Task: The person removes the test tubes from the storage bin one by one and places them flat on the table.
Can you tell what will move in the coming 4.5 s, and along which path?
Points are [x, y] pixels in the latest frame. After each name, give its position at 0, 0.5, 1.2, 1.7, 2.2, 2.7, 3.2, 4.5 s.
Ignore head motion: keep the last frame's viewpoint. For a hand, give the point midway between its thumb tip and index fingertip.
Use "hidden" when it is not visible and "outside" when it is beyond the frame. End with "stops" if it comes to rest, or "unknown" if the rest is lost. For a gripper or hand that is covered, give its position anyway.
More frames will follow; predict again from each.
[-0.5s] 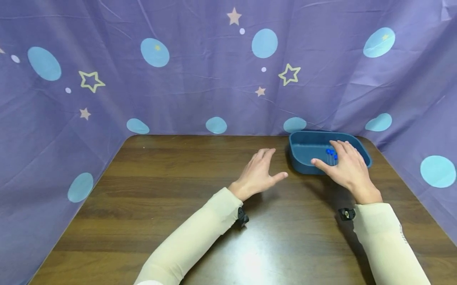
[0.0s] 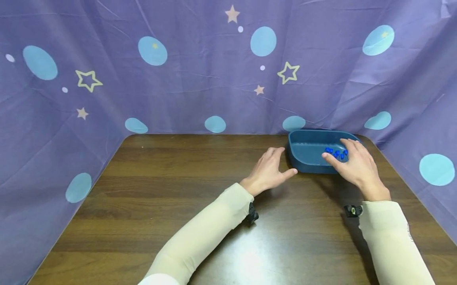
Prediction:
left hand: [285, 159] [289, 158] [294, 156] [293, 152] [291, 152] stops
right hand: [328, 147] [342, 146] [348, 149] [355, 149] [358, 150] [364, 154] [363, 154] [360, 155]

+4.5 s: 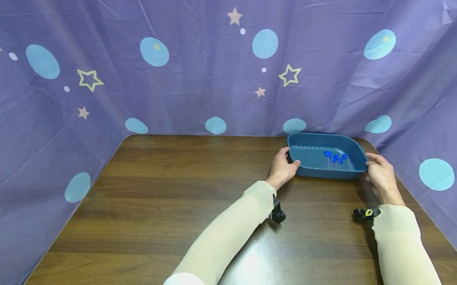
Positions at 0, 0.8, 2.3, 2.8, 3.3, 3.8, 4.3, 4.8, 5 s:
teal plastic storage bin: [328, 156] [327, 156] [322, 157] [320, 157] [318, 157] [316, 157] stops
left hand: [289, 154] [288, 154] [282, 155] [280, 155] [278, 155] [276, 155] [274, 156] stops
right hand: [360, 158] [360, 157] [353, 158] [352, 158] [349, 158] [348, 158] stops

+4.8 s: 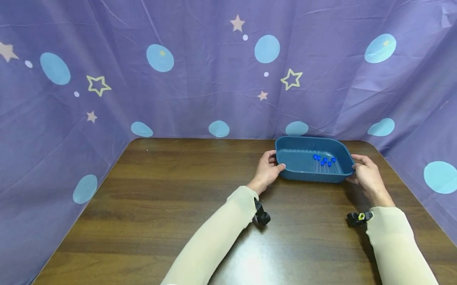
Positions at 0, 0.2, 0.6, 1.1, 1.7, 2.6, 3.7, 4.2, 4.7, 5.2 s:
teal plastic storage bin: [315, 159] [314, 159] [313, 160] [311, 160] [310, 160] [307, 160] [304, 160] [302, 160] stops
left hand: [275, 158] [274, 158] [273, 158] [271, 158] [269, 158] [267, 159] [264, 159] [262, 160] [260, 160] [259, 160]
right hand: [348, 160] [348, 160] [345, 160] [344, 159] [342, 160] [340, 160] [337, 160] [335, 160] [333, 160] [331, 160]

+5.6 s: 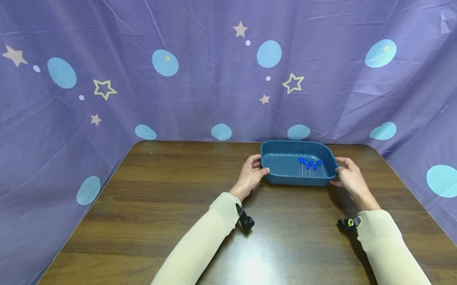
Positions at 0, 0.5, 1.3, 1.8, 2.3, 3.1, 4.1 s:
teal plastic storage bin: [299, 163] [297, 163] [295, 163] [294, 163] [293, 163] [291, 163] [289, 163]
left hand: [260, 162] [258, 162] [255, 163] [254, 163] [253, 163] [251, 164] [249, 163]
right hand: [332, 163] [330, 163] [328, 162] [327, 163] [325, 163] [324, 163] [321, 162]

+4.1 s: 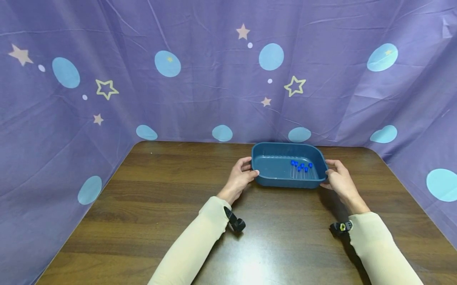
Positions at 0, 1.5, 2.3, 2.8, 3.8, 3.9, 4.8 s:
teal plastic storage bin: [290, 165] [286, 165] [283, 166] [282, 166] [278, 165] stops
left hand: [250, 165] [245, 165] [244, 166] [242, 166] [238, 166] [238, 166] [235, 167]
right hand: [322, 165] [317, 166] [316, 166] [314, 166] [311, 166] [310, 166] [307, 166]

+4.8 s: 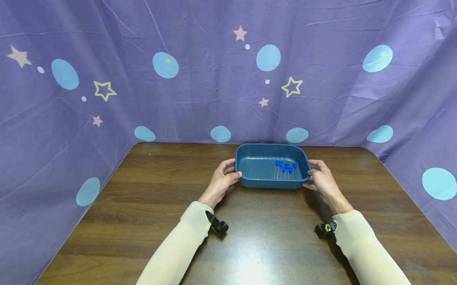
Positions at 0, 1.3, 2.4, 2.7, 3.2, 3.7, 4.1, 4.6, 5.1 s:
teal plastic storage bin: [273, 166] [268, 166] [264, 167] [262, 167] [261, 167] [259, 167] [258, 167] stops
left hand: [233, 167] [228, 167] [224, 168] [223, 168] [221, 168] [219, 169] [217, 169] stops
right hand: [304, 166] [299, 167] [295, 168] [295, 167] [293, 168] [291, 168] [290, 168] stops

